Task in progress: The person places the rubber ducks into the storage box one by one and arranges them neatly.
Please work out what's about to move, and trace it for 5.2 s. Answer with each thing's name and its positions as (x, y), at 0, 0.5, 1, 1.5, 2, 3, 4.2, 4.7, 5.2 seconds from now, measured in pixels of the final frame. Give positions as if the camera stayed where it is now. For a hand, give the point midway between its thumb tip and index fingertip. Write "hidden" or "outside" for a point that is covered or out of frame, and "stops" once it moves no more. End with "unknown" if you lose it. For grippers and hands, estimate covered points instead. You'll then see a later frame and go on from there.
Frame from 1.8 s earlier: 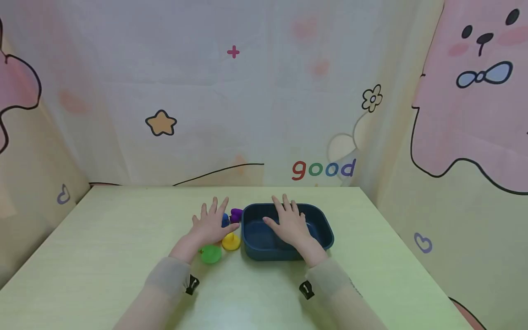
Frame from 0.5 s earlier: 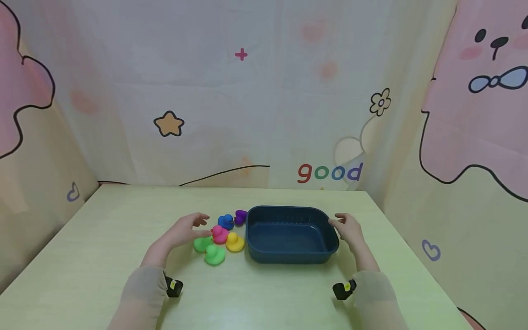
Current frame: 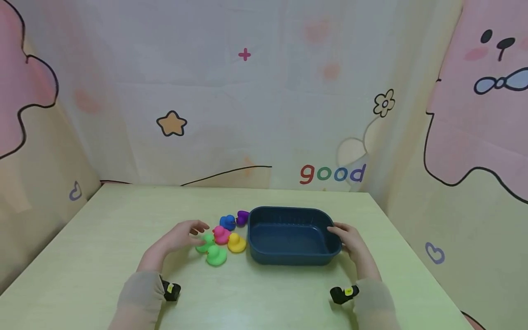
green rubber duck: (205, 242) (205, 242) (205, 241) (199, 240) (199, 237) (193, 231) (210, 210) (242, 204) (281, 205)
left hand: (214, 231) (214, 238) (213, 239) (207, 235) (208, 233) (204, 230) (219, 206) (248, 201) (286, 202)

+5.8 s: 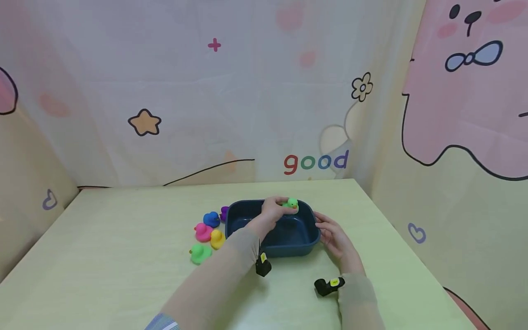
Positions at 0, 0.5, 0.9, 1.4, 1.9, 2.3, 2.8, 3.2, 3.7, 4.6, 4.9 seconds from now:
green rubber duck: (291, 204) (295, 214) (296, 219) stops
left hand: (295, 201) (298, 211) (297, 216) (296, 218) (293, 216) (286, 215) (253, 209) (228, 208) (214, 212) (212, 223) (212, 224)

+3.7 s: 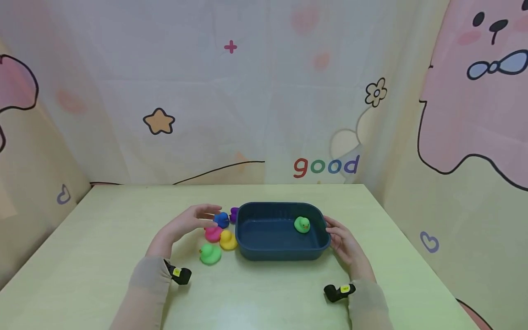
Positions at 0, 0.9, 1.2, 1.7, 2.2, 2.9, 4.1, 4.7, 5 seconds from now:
pink rubber duck: (213, 234) (214, 233) (213, 233) (203, 224) (197, 227) (198, 228) (196, 218) stops
left hand: (225, 213) (222, 224) (221, 225) (211, 219) (206, 222) (207, 224) (204, 216) (206, 215) (208, 214)

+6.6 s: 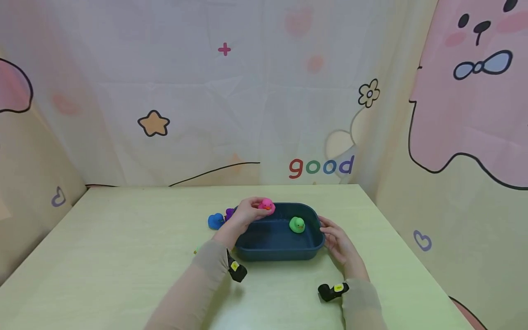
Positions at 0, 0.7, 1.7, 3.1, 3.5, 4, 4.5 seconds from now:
pink rubber duck: (266, 206) (278, 218) (278, 227) stops
left hand: (272, 202) (283, 215) (281, 224) (238, 200) (228, 210) (226, 218) (225, 217)

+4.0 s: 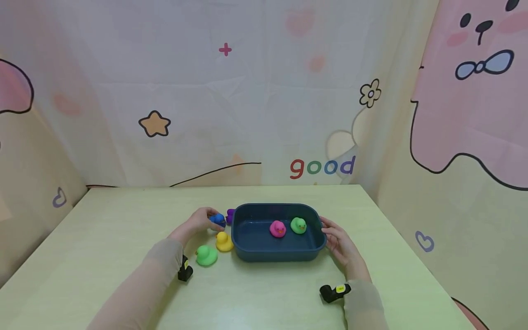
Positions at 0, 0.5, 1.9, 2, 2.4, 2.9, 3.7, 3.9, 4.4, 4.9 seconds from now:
blue rubber duck: (218, 221) (216, 221) (206, 212) (207, 211) (220, 207) (232, 199) (258, 207) (261, 210) (262, 218) (263, 222)
left hand: (227, 218) (226, 217) (215, 208) (216, 207) (226, 203) (239, 197) (264, 204) (267, 207) (268, 215) (268, 220)

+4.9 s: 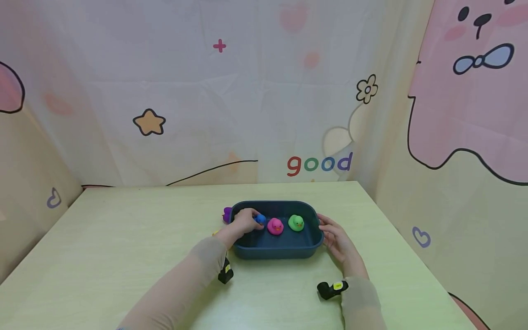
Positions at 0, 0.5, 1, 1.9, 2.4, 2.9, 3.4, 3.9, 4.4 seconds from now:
left hand: (265, 218) (263, 221) (264, 220) (238, 210) (218, 223) (210, 240) (209, 248) (211, 248) (210, 240)

